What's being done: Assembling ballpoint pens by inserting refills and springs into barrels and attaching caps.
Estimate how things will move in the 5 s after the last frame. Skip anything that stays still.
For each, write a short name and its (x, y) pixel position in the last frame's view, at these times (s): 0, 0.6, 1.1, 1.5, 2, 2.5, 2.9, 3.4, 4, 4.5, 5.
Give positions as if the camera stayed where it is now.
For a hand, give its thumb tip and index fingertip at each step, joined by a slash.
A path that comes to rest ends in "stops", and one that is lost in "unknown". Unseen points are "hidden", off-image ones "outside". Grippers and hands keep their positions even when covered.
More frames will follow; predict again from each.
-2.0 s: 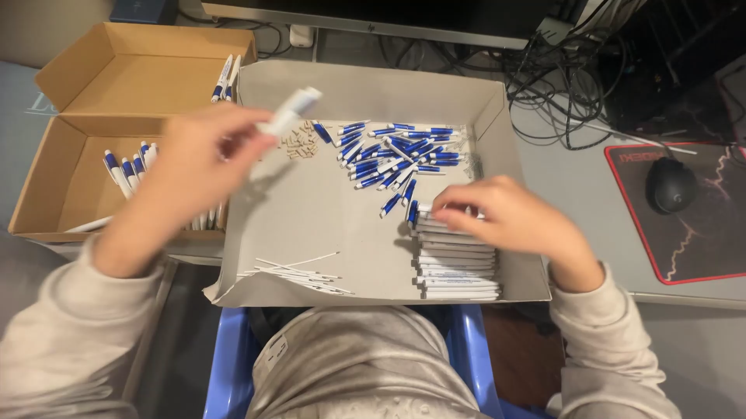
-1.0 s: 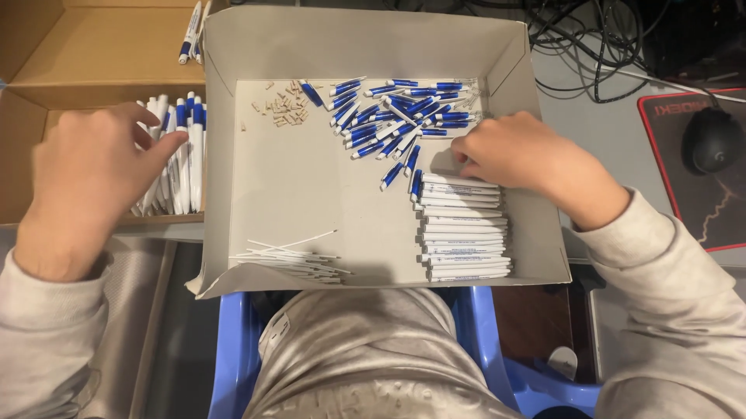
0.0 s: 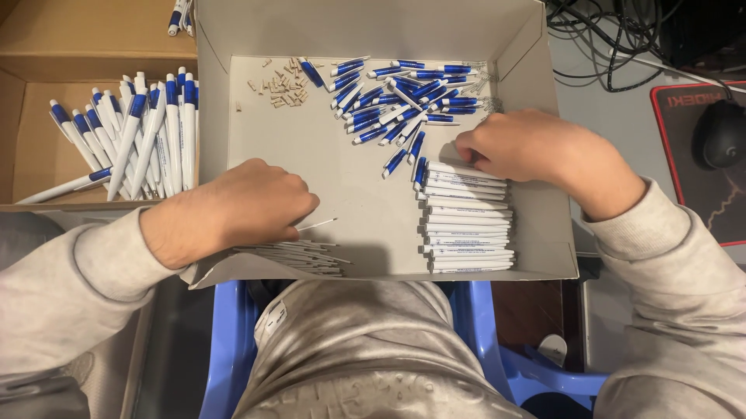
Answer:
thin white ink refill: (305, 228) (313, 235) (317, 240) (316, 232) (320, 219) (325, 210) (327, 211) (325, 214) (325, 214) (334, 200) (356, 197)
left hand: (295, 229)/(282, 219) (296, 228)/(287, 229) (301, 231)/(294, 230) (303, 230)/(297, 226) (305, 213)/(305, 208) (307, 210)/(306, 204) (307, 208)/(305, 205) (308, 213)/(313, 208) (307, 211)/(311, 209) (331, 201)/(328, 202) (349, 206)/(352, 201)
right hand: (482, 166)/(474, 165) (480, 166)/(473, 165) (478, 164)/(474, 161) (457, 170)/(457, 168) (463, 162)/(460, 155) (487, 113)/(499, 120) (486, 146)/(488, 144) (480, 147)/(478, 144) (477, 155)/(475, 155) (443, 153)/(433, 155) (404, 190)/(382, 179)

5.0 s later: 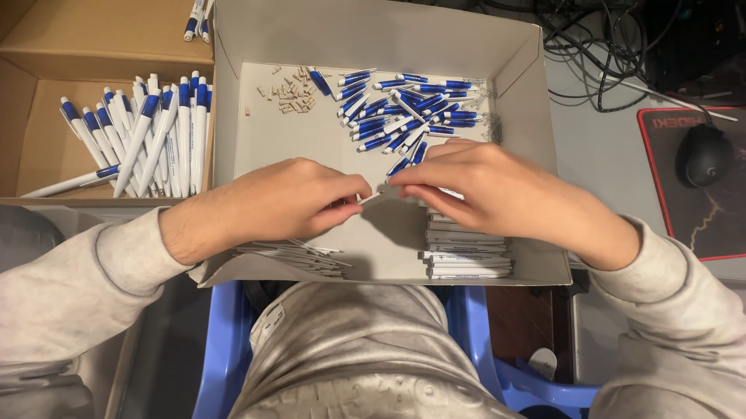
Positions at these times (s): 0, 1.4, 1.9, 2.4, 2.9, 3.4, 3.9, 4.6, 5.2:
thin white ink refill: (362, 201) (357, 207) (367, 205) (365, 207) (360, 197) (360, 196) (363, 195) (375, 168) hidden
small metal spring: (387, 184) (371, 209) (387, 197) (387, 201) (382, 192) (379, 191) hidden hidden hidden
white pen barrel: (467, 171) (467, 171) (467, 171) (458, 168) (452, 145) (415, 177) (407, 186) (405, 182) (408, 195)
left hand: (355, 210)/(357, 205) (365, 213)/(366, 210) (365, 209)/(364, 206) (364, 211)/(360, 211) (361, 200)/(356, 202) (357, 197)/(354, 202) (361, 198)/(357, 199) (374, 190)/(390, 163) (295, 100)/(299, 90)
right hand: (411, 195)/(390, 184) (376, 215)/(401, 208) (454, 139)/(454, 140) (468, 171)/(465, 167) (463, 157)/(462, 149) (436, 178)/(419, 176) (423, 185)/(410, 186) (408, 189)/(406, 186) (408, 205)/(403, 199)

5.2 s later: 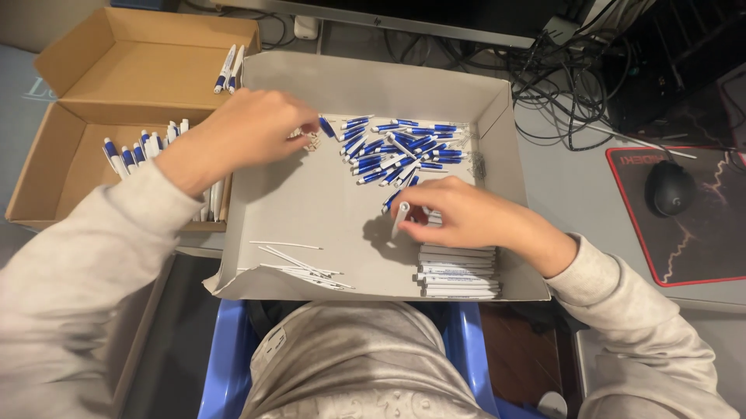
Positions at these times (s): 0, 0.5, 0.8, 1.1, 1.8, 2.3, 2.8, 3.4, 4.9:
white pen barrel: (400, 218) (399, 232) stops
small beige click insert: hidden hidden hidden hidden (340, 141) (398, 212) (401, 218) hidden hidden
left hand: (304, 140)/(308, 132) (291, 149)/(292, 143) (288, 145)/(291, 148) (286, 145)/(289, 151) (327, 141)/(334, 141) (390, 210)/(403, 214) (396, 215)/(412, 217) (396, 215)/(409, 219) (396, 222)/(406, 222)
right hand: (400, 226)/(396, 222) (402, 238)/(385, 232) (402, 237)/(388, 232) (402, 237)/(388, 231) (399, 233)/(396, 230) (401, 233)/(409, 234) stops

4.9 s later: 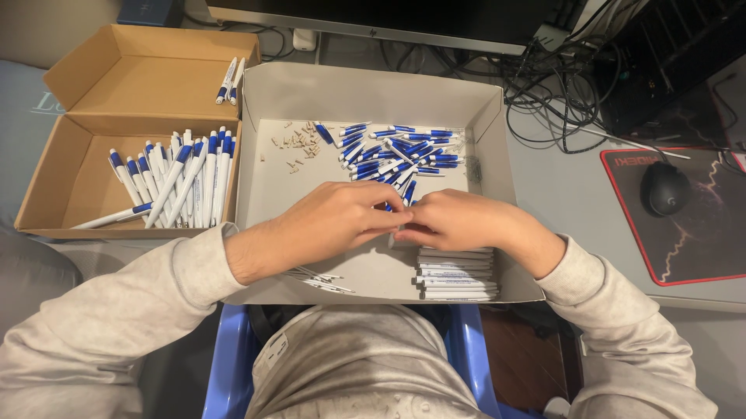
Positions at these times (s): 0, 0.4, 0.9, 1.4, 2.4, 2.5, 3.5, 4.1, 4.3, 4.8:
white pen barrel: (393, 236) (391, 236) (387, 236) (382, 226) (373, 228) (373, 227) (376, 225) (377, 222) (376, 221) (383, 200)
blue pen cap with white clip: hidden hidden hidden hidden (383, 203) (382, 202) (392, 182) (416, 186) (421, 193) (430, 196)
left hand: (394, 226)/(404, 226) (394, 225)/(406, 226) (398, 227)/(412, 226) (388, 220)/(402, 211) (378, 228)/(380, 223) (378, 229)/(379, 225) (377, 234)/(381, 230) (378, 228)/(374, 230) (377, 226)/(372, 230) (385, 204)/(390, 204)
right hand: (400, 236)/(405, 237) (409, 232)/(409, 230) (420, 223)/(417, 228) (414, 229)/(401, 228) (410, 204)/(394, 197) (408, 205)/(394, 198) (415, 191)/(408, 186) (426, 196)/(426, 185) (428, 203)/(431, 192) (441, 195)/(413, 172)

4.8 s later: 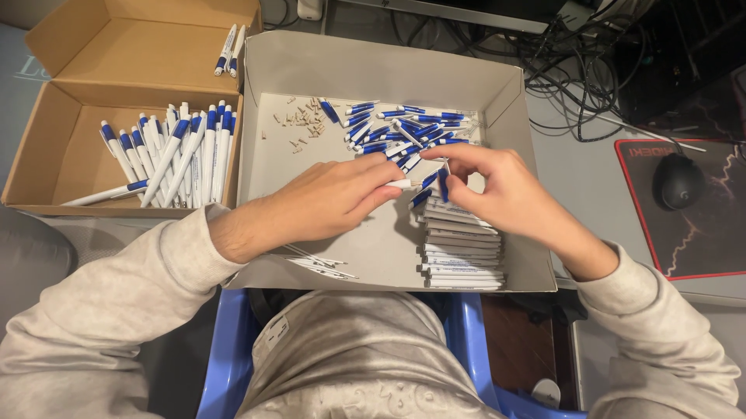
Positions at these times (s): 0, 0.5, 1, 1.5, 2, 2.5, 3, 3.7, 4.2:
white pen barrel: (393, 185) (391, 187) (392, 189) (390, 196) (394, 203) (385, 210) (381, 232) (372, 220) (378, 213)
blue pen cap with white clip: (443, 183) (430, 185) (424, 190) (415, 199) (411, 204) (417, 211) (430, 231) (407, 218) (406, 213)
left hand: (395, 189)/(399, 189) (392, 192)/(395, 192) (393, 195)/(396, 193) (393, 204)/(398, 199) (397, 211)/(400, 204) (385, 217)/(387, 212) (377, 240)/(388, 222) (368, 223)/(373, 217) (376, 219)/(388, 207)
right hand: (453, 182)/(425, 156) (446, 188)/(435, 178) (435, 188)/(425, 183) (423, 193)/(416, 195) (419, 200)/(413, 209) (437, 215)/(427, 204) (451, 237)/(437, 223) (427, 222)/(407, 212) (415, 228)/(404, 199)

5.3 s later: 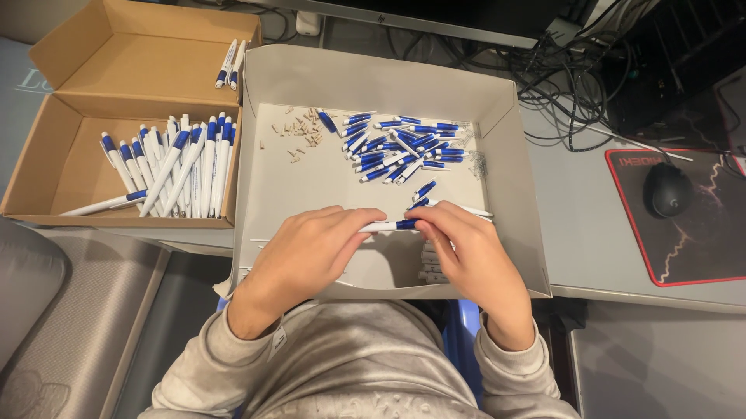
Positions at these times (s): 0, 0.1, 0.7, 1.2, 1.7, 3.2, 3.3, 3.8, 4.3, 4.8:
right hand: (420, 223)/(404, 217) (419, 227)/(402, 216) (410, 233)/(396, 222) (416, 230)/(401, 215) (417, 235)/(407, 217) (413, 236)/(404, 215) (412, 240)/(406, 215) (413, 238)/(408, 211) stops

